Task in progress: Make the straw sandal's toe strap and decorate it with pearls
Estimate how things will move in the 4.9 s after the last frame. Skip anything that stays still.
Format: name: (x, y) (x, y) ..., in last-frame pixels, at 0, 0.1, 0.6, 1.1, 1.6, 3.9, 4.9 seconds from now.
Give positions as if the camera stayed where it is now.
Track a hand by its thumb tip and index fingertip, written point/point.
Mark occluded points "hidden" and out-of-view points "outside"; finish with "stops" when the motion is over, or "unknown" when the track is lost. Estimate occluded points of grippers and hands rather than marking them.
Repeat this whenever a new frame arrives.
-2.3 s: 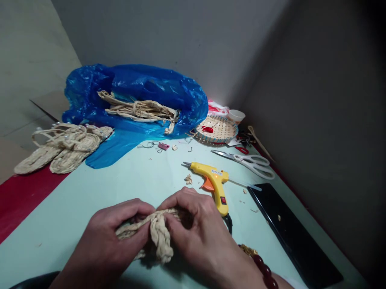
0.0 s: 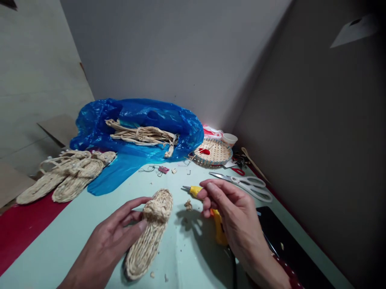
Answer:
woven straw sandal with braided strap: (150, 234) (150, 240) (162, 253) (161, 251) (156, 238) (132, 205) (172, 251)
left hand: (151, 215)/(149, 201) (148, 220)/(149, 206) (153, 223)/(158, 223) (155, 213)/(149, 206) (150, 220)/(154, 212) (128, 196)/(132, 188) (161, 243)/(165, 235)
right hand: (203, 183)/(197, 189) (189, 196)/(185, 201) (170, 232)/(165, 223) (175, 232)/(168, 232) (174, 223)/(173, 217) outside (183, 225)/(184, 242)

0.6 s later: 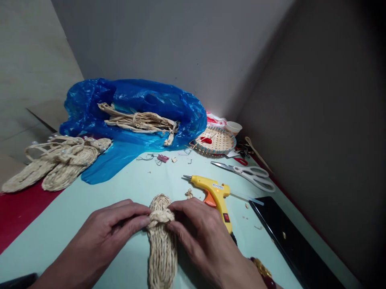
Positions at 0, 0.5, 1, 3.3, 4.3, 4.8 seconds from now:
woven straw sandal with braided strap: (162, 242) (161, 241) (155, 229) (128, 195) (173, 243) (171, 254)
left hand: (152, 213)/(158, 212) (154, 204)/(148, 195) (149, 210)/(153, 201) (123, 185)/(129, 177) (160, 234)/(164, 225) (163, 239)/(174, 241)
right hand: (170, 223)/(165, 213) (175, 222)/(168, 222) (175, 214)/(173, 208) outside (185, 217)/(186, 235) (171, 237)/(183, 246)

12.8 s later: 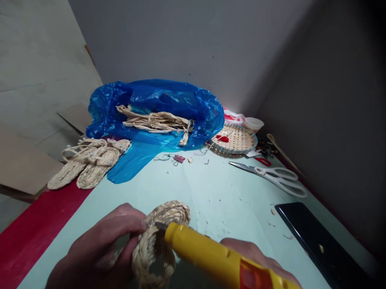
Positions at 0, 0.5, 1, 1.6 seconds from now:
woven straw sandal with braided strap: (154, 239) (151, 238) (149, 236) (157, 250)
yellow hot glue gun: hidden hidden (235, 234) (235, 195)

